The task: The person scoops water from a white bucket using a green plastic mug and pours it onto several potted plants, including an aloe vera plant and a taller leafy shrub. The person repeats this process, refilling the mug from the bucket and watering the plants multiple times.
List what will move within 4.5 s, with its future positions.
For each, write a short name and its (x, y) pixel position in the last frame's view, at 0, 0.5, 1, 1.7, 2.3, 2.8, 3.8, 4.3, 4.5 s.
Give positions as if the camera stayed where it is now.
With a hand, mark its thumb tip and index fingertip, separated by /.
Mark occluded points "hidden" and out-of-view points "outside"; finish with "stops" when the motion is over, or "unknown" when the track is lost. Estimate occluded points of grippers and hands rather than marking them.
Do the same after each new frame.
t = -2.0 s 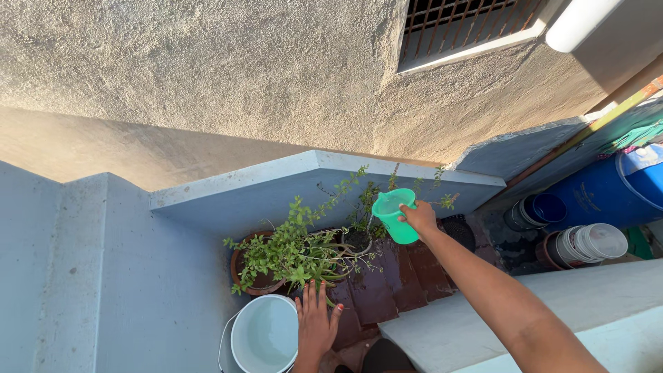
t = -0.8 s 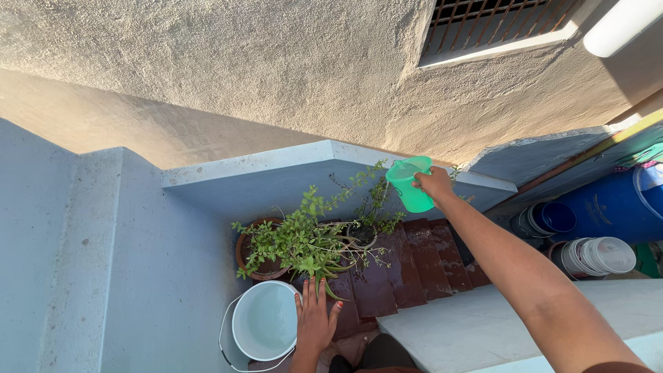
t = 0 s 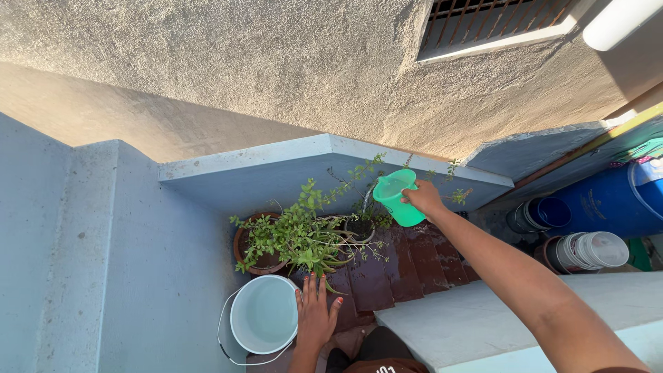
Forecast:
green plastic mug: (400, 197) (401, 206) (402, 197) (369, 218) (353, 229) (349, 233) (330, 233) (345, 238) (347, 244)
left hand: (341, 297)/(321, 276) (342, 301)/(322, 279) (340, 303)/(320, 281) (318, 299)/(296, 281) (306, 299)/(282, 282) (302, 288)/(280, 266) (290, 285)/(269, 260) (281, 309)/(258, 284) (280, 313)/(257, 288)
right hand: (404, 192)/(415, 181) (405, 202)/(416, 191) (406, 194)/(415, 183) (374, 219)/(380, 197) (360, 239)/(362, 208) (356, 241)/(360, 211) (338, 243)/(344, 212) (354, 247)/(360, 217) (354, 252)/(360, 223)

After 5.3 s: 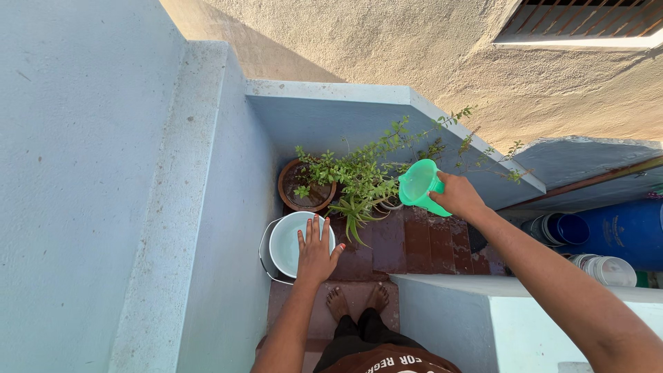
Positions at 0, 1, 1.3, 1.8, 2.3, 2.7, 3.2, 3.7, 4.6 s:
green plastic mug: (423, 186) (424, 172) (439, 172) (446, 207) (437, 195) (434, 176) (422, 177) (438, 175) (489, 153)
right hand: (430, 195)/(440, 171) (431, 178)/(445, 155) (451, 179)/(465, 162) (456, 208)/(465, 190) (445, 199)/(451, 176) (445, 179)/(451, 157) (434, 175)/(436, 152) (450, 174)/(453, 150) (497, 155)/(503, 133)

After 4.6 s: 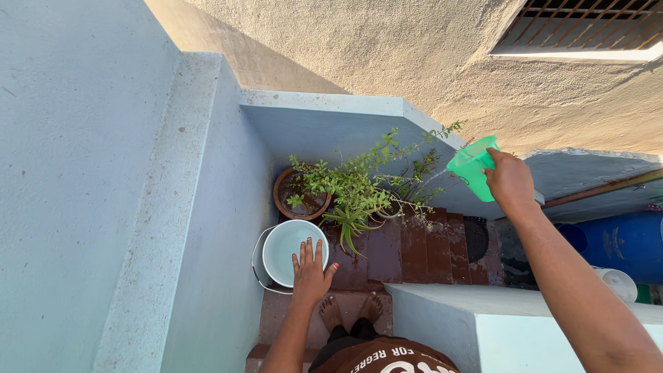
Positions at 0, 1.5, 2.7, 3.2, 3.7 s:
green plastic mug: (477, 168) (342, 236) (304, 262) (315, 243) (317, 259)
left hand: (336, 264)/(318, 240) (308, 295)/(283, 277) (311, 290)/(298, 273) (305, 272)/(306, 259) (304, 265)/(297, 254)
right hand: (484, 171)/(490, 148) (344, 242)/(352, 213) (314, 272)/(321, 265) (318, 263)/(314, 254) (325, 257)/(328, 256)

